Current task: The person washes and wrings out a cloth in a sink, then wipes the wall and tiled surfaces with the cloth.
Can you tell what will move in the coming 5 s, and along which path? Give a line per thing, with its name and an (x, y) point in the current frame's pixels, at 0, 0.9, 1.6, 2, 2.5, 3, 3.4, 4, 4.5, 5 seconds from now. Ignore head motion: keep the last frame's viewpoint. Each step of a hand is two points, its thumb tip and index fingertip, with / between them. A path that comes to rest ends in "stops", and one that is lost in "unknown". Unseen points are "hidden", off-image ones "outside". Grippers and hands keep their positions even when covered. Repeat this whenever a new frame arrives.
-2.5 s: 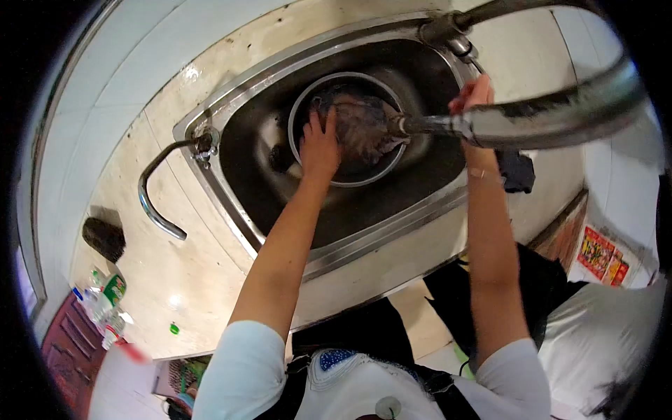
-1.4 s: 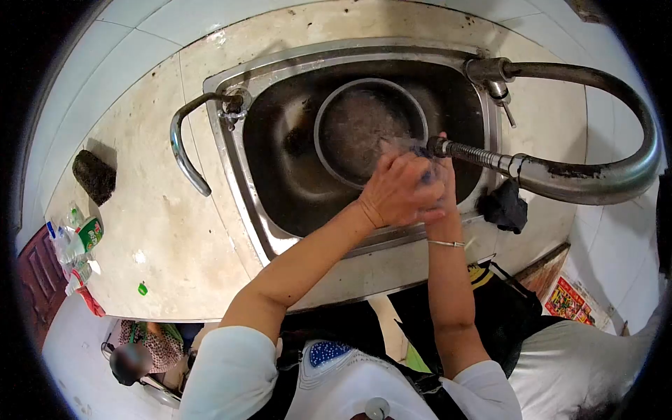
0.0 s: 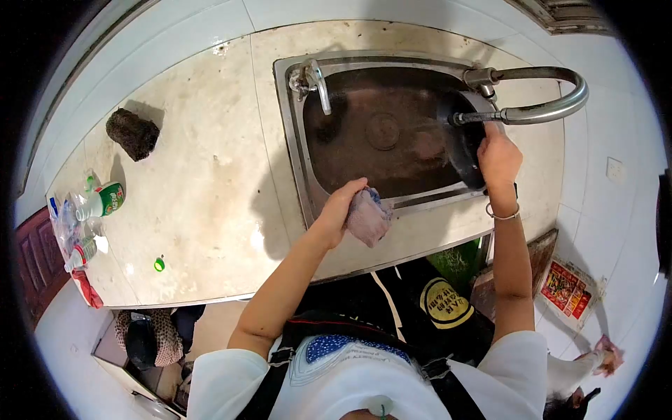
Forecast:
blue and pinkish-grey patterned cloth: (369, 215) (437, 115) (445, 132) (438, 136) (442, 149) (416, 137) (422, 114) (434, 121) (412, 107) (432, 142)
round dark metal basin: (465, 139) (431, 131) stops
left hand: (363, 177)/(371, 185) (451, 150)/(456, 137) (454, 125)/(444, 120) (447, 113)/(441, 96) (451, 145)/(447, 136) (413, 115)/(412, 121) (432, 137)/(431, 111) (446, 122)/(445, 112) (402, 102)/(408, 92) (444, 115)/(462, 139)
right hand: (486, 133)/(488, 128) (455, 112)/(443, 102) (469, 114)/(458, 106) (451, 119)/(438, 109) (449, 118)/(440, 121) (430, 113)/(430, 117) (438, 99)/(437, 98) (427, 133)/(428, 105) (422, 111)/(434, 98) (438, 125)/(436, 114)

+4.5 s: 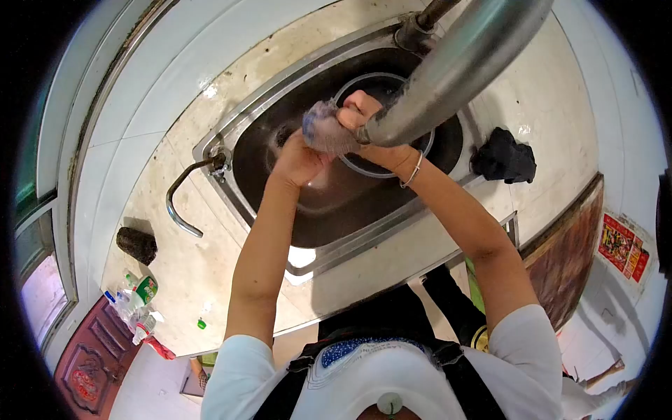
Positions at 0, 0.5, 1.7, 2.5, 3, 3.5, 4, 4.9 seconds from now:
blue and pinkish-grey patterned cloth: (328, 129) (356, 171) (329, 226) (382, 359) outside outside (494, 415) (503, 414)
left hand: (316, 128)/(325, 106) (346, 135)/(395, 148) (343, 258)/(320, 242) (389, 385)/(397, 367) outside outside/(478, 417) (487, 408)/(488, 403) (508, 407)/(504, 407)
right hand: (340, 128)/(341, 109) (366, 137)/(357, 123) (458, 63)/(452, 74) (399, 351)/(397, 346) (428, 417)/(434, 415) outside outside outside

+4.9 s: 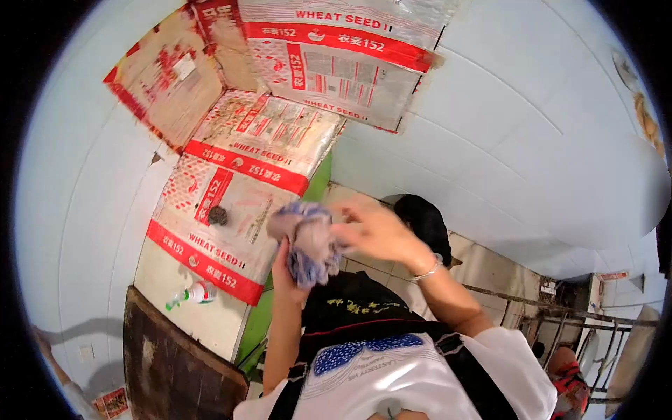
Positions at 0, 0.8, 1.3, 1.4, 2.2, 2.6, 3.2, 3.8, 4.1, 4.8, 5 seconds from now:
blue and pinkish-grey patterned cloth: (308, 241) (288, 83) (375, 108) (373, 102) (339, 38) (383, 2) outside outside outside outside outside
left hand: (279, 236)/(300, 224) (298, 72)/(290, 79) (378, 92)/(366, 101) (374, 91)/(374, 102) (360, 37)/(347, 27) (406, 13)/(396, 0) outside outside outside (429, 5)/outside outside
right hand: (336, 227)/(338, 211) (398, 106)/(396, 112) (405, 104)/(403, 110) (408, 101)/(406, 106) (402, 52)/(397, 45) (408, 41)/(404, 35) (411, 40)/(406, 34) (412, 41)/(409, 33) (411, 41)/(409, 33) (420, 32)/(417, 27) (415, 4)/outside

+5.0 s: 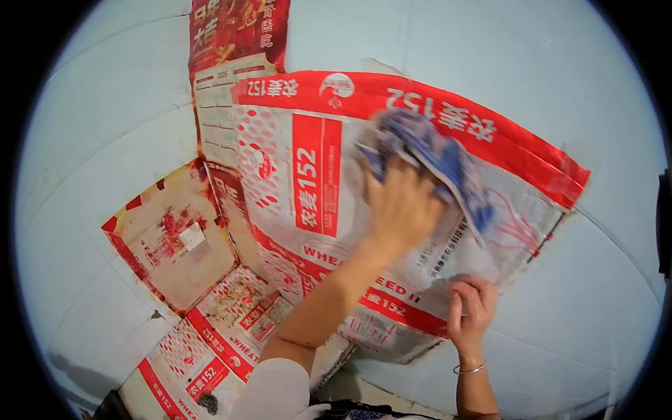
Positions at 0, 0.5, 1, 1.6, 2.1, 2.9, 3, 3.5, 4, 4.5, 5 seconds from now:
blue and pinkish-grey patterned cloth: (425, 163) (295, 144) (376, 33) (405, 75) (566, 115) (581, 280) (521, 328) (505, 410) hidden (573, 339) hidden
left hand: (434, 196)/(433, 164) (316, 157)/(297, 133) (392, 50)/(380, 30) (450, 103)/(429, 76) (568, 148)/(562, 128) (570, 302)/(588, 288) (517, 340)/(528, 335) (504, 401)/(509, 395) outside outside/(463, 417) (458, 413)/(462, 410)
right hand: (456, 294)/(454, 287) (454, 278)/(452, 271) (455, 284)/(456, 277) (459, 291)/(459, 286) (474, 297)/(473, 292) (509, 373)/(512, 371) (510, 391)/(511, 389) (507, 407)/(514, 381) unknown

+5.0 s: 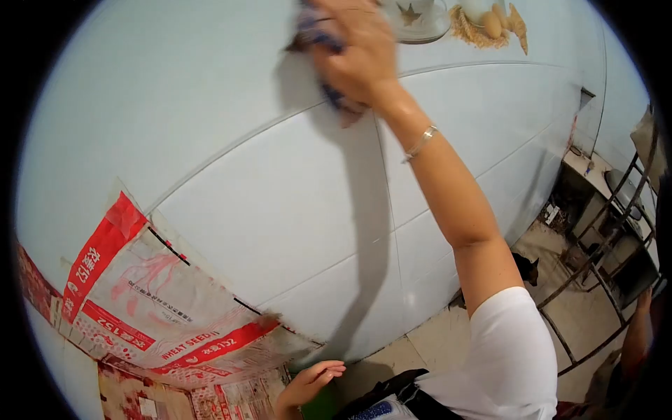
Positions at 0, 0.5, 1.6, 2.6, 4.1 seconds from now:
blue and pinkish-grey patterned cloth: (328, 52) (468, 147) (278, 212) (287, 404) (288, 411)
left hand: (331, 370)/(340, 362) (316, 368)/(327, 359) (266, 379)/(275, 372) (282, 401)/(284, 393) (279, 407)/(283, 403)
right hand: (322, 36)/outside (480, 123)/(482, 126) (229, 134)/(214, 111) (270, 391)/(265, 386) (261, 320)/(257, 321)

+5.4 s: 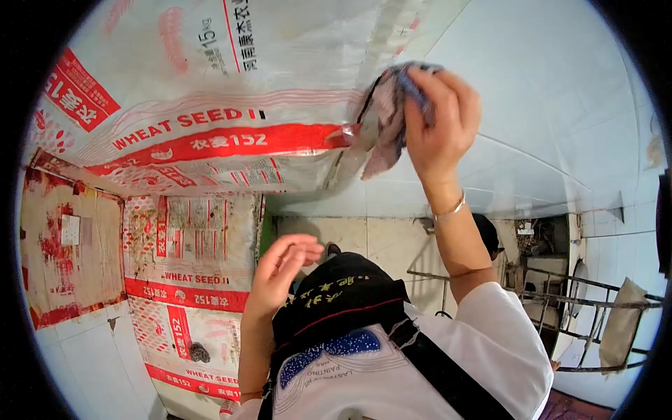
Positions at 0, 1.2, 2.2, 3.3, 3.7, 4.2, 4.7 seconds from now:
blue and pinkish-grey patterned cloth: (397, 110) (390, 159) (264, 271) (274, 241) (289, 165) (200, 112) (144, 141)
left hand: (306, 251)/(315, 239) (268, 275)/(277, 266) (259, 268)/(245, 254) (266, 240)/(256, 226) (319, 138)/(296, 140) (226, 120)/(208, 116) (157, 132)/(144, 124)
right hand: (412, 91)/(416, 71) (379, 163)/(373, 152) (256, 280)/(247, 272) (294, 114)/(285, 117) (295, 124)/(289, 123) (224, 132)/(231, 123) (177, 115)/(182, 108)

